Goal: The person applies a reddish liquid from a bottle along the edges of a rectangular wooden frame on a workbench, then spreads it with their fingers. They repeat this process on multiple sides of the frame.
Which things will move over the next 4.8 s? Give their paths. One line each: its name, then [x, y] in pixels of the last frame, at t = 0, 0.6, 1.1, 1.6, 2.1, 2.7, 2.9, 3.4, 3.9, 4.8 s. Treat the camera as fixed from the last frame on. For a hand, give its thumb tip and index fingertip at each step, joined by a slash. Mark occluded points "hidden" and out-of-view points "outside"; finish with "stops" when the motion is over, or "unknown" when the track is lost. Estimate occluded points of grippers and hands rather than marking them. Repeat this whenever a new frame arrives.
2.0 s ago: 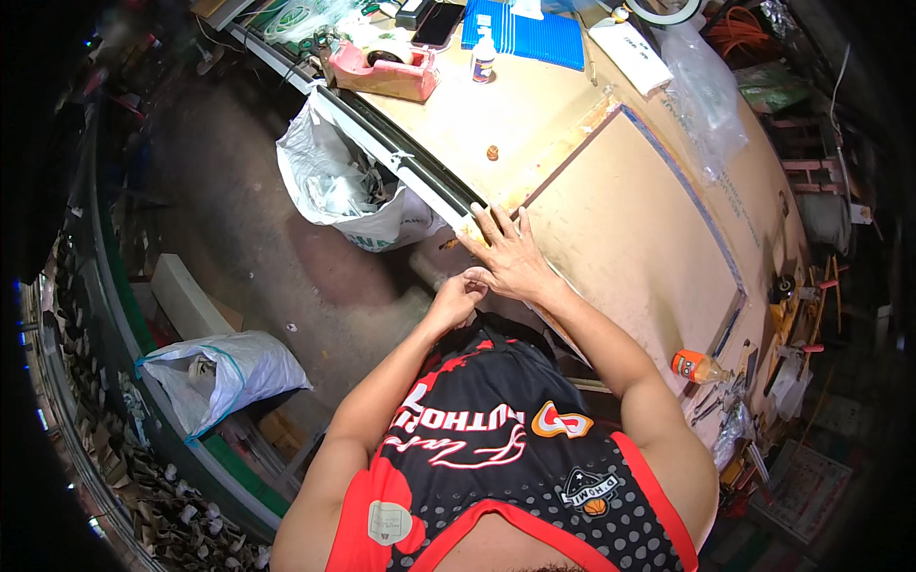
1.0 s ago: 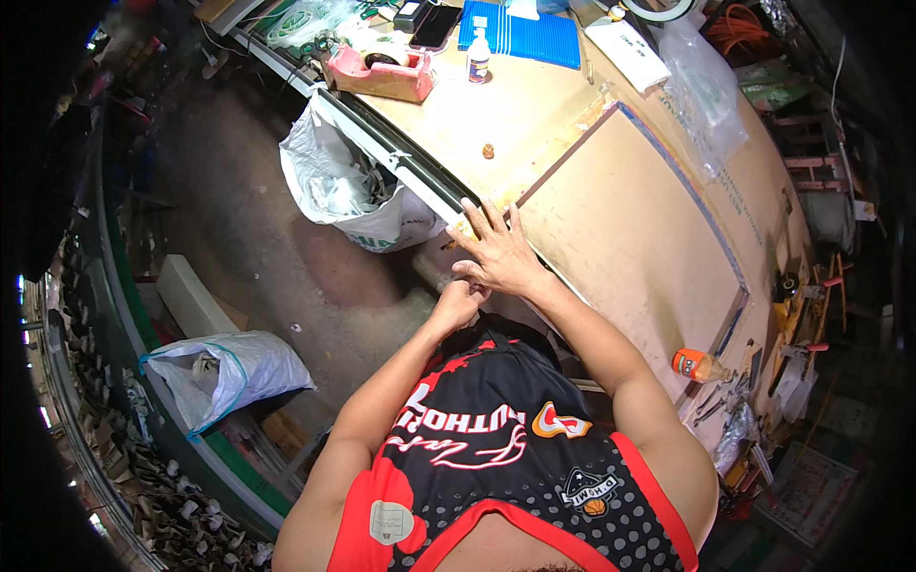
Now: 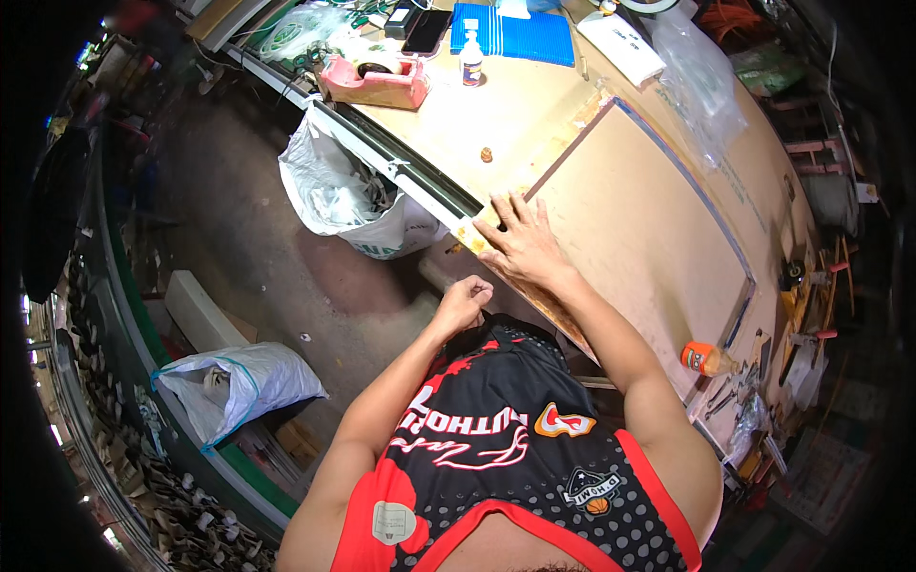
rectangular wooden frame: [627, 240] [627, 240] [627, 240] [627, 240] [639, 258] [656, 314] [660, 348] [667, 387] [673, 334] [674, 282]
left hand: [489, 292]/[489, 293] [453, 273]/[454, 272] [457, 283]/[458, 280] [459, 214]/[464, 212] [505, 195]/[519, 202] [521, 267]/[534, 259] [519, 325]/[531, 316] [556, 445]/[569, 440] [591, 425]/[598, 418] [609, 409]/[628, 398]
right hand: [480, 257]/[478, 220] [524, 215]/[530, 185] [503, 194]/[529, 163] [537, 216]/[547, 205] [607, 346]/[618, 339] [614, 502]/[619, 493] [615, 513]/[620, 504] [633, 523]/[636, 514] [664, 505]/[672, 496] [680, 333]/[696, 328]

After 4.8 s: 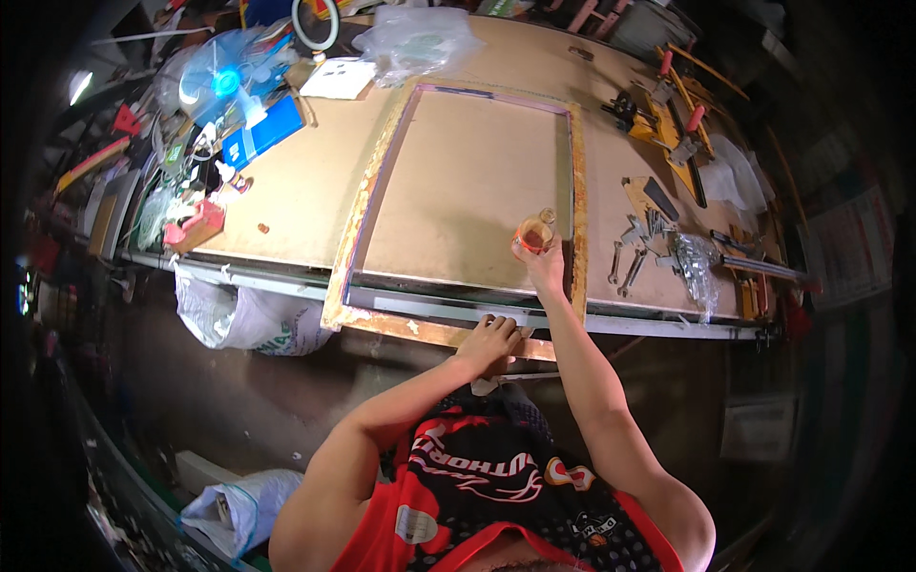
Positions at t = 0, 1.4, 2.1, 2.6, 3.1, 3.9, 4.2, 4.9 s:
bottle of reddish liquid with orange label: [535, 236] [408, 247] [372, 266] [362, 277] [349, 277] stops
left hand: [507, 356]/[516, 335] [323, 354]/[317, 351] [347, 304]/[346, 295] [348, 338]/[351, 346] [355, 347]/[357, 346] [359, 352]/[361, 350] stops
right hand: [515, 243]/[536, 228] [418, 264]/[415, 222] [403, 274]/[378, 241] [398, 275]/[367, 251] [372, 260]/[349, 251] [376, 262]/[351, 252] [382, 264]/[354, 252] [382, 265]/[353, 252]

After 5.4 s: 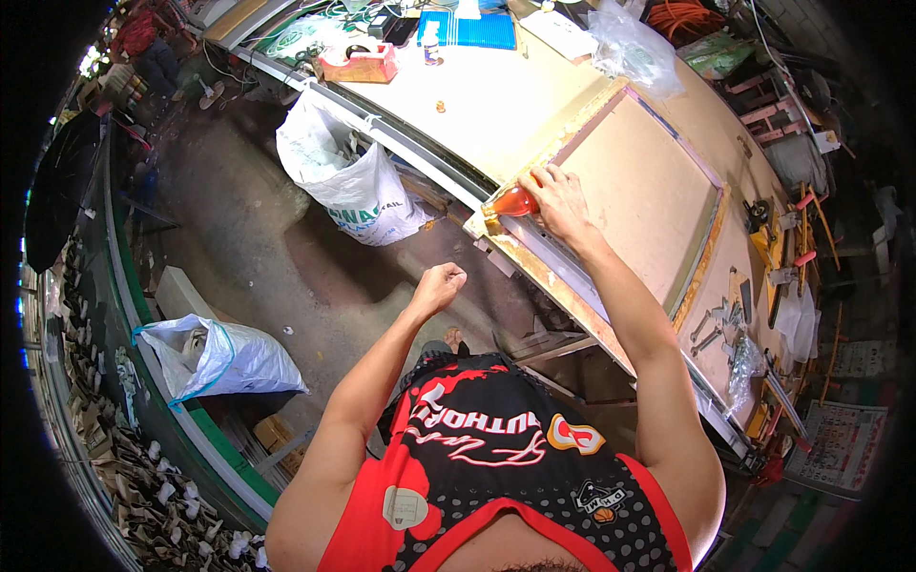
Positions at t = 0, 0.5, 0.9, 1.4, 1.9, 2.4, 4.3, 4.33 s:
bottle of reddish liquid with orange label: [511, 202] [509, 200] [507, 200] [522, 212] [564, 250] [617, 307] [623, 406] [622, 404]
left hand: [462, 279]/[461, 277] [462, 279]/[461, 278] [463, 280]/[461, 280] [465, 285]/[463, 283] [492, 297]/[489, 295] [533, 322]/[527, 319] [609, 424]/[615, 394] [606, 424]/[612, 394]
right hand: [537, 209]/[522, 181] [536, 204]/[521, 180] [535, 207]/[519, 177] [547, 218]/[532, 189] [582, 250]/[571, 225] [628, 309]/[624, 282] [639, 409]/[663, 382] [644, 407]/[669, 376]

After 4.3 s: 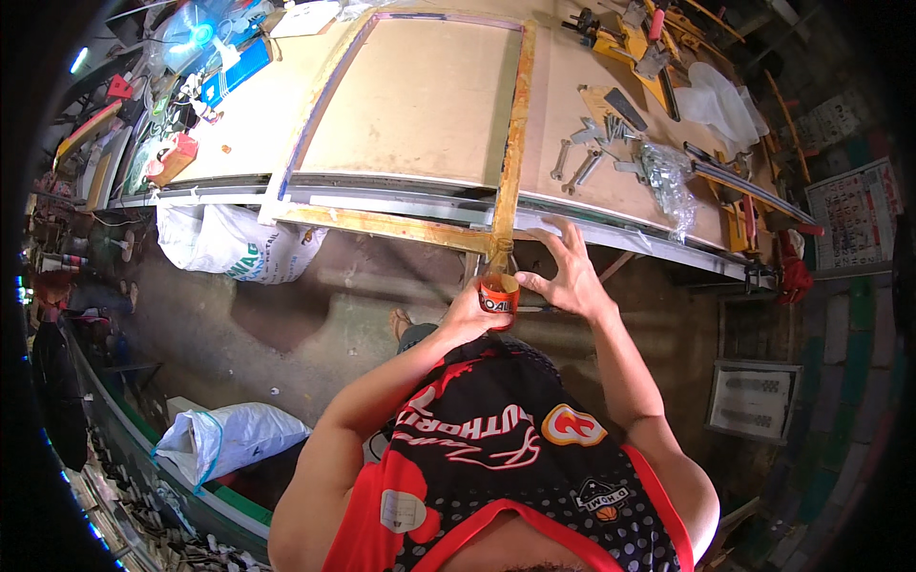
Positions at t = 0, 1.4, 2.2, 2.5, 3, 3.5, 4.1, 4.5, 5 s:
bottle of reddish liquid with orange label: [498, 292] [436, 117] [443, 122] stops
left hand: [512, 322]/[504, 287] [452, 149]/[431, 123] [372, 197]/[338, 177] [353, 265]/[325, 254] [403, 271]/[377, 255] [407, 274]/[384, 256] stops
right hand: [516, 281]/[530, 231] [485, 295]/[489, 249] [505, 287]/[493, 242] unknown

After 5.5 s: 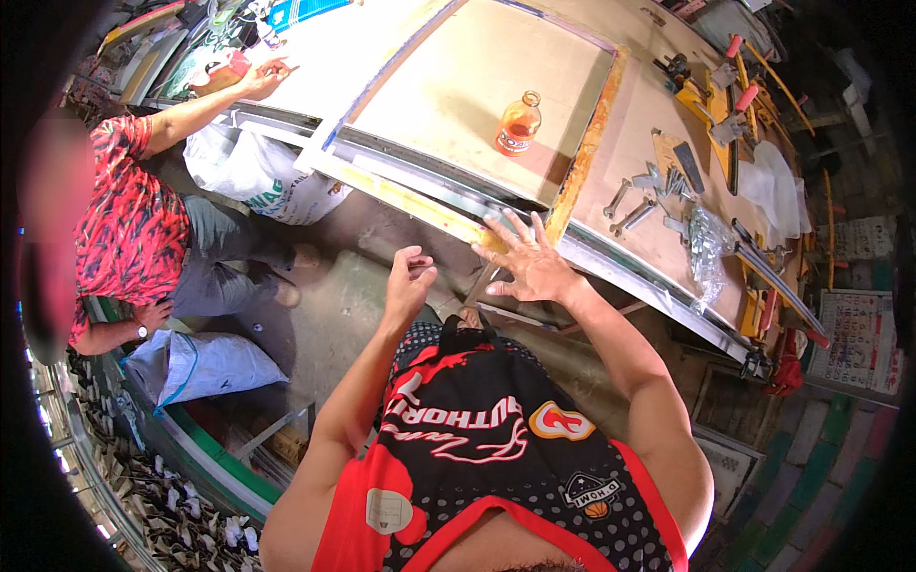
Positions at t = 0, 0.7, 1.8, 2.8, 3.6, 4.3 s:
left hand: [432, 270]/[419, 248] [423, 262]/[412, 239] [415, 260]/[408, 238] [395, 256]/[390, 238] stops
right hand: [489, 294]/[476, 248] [476, 282]/[470, 234] [461, 270]/[457, 222] [442, 254]/[444, 210] [428, 249]/[426, 205] [417, 247]/[414, 205]

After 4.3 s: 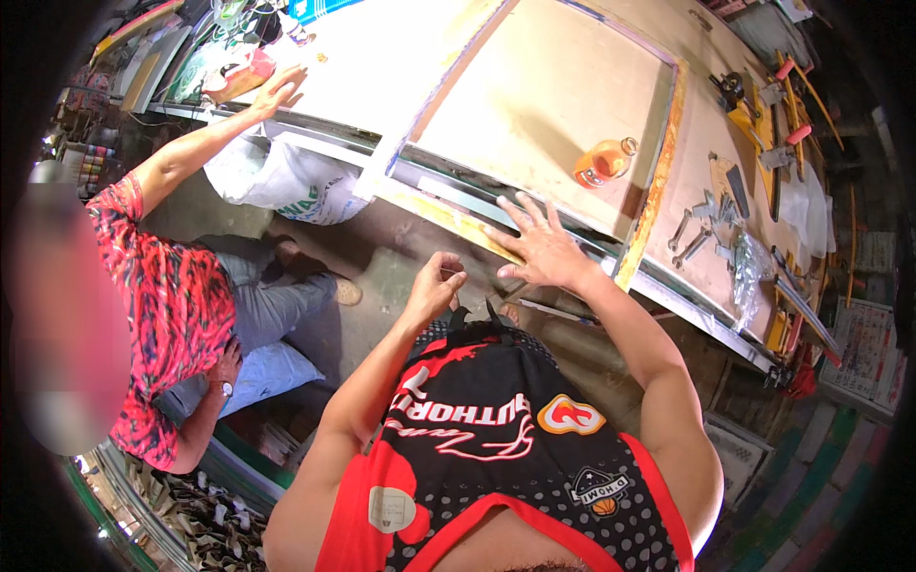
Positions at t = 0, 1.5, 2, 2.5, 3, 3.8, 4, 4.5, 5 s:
left hand: [464, 275]/[457, 261] [430, 262]/[425, 250] [419, 256]/[415, 245] [409, 257]/[406, 247] [398, 256]/[394, 246] [393, 251]/[389, 241] [392, 246]/[389, 237] [384, 248]/[381, 239] [382, 248]/[378, 239]
right hand: [495, 280]/[486, 233] [465, 259]/[456, 213] [453, 256]/[445, 211] [443, 246]/[440, 202] [433, 240]/[432, 199] [420, 237]/[414, 195] [418, 228]/[412, 188] unknown

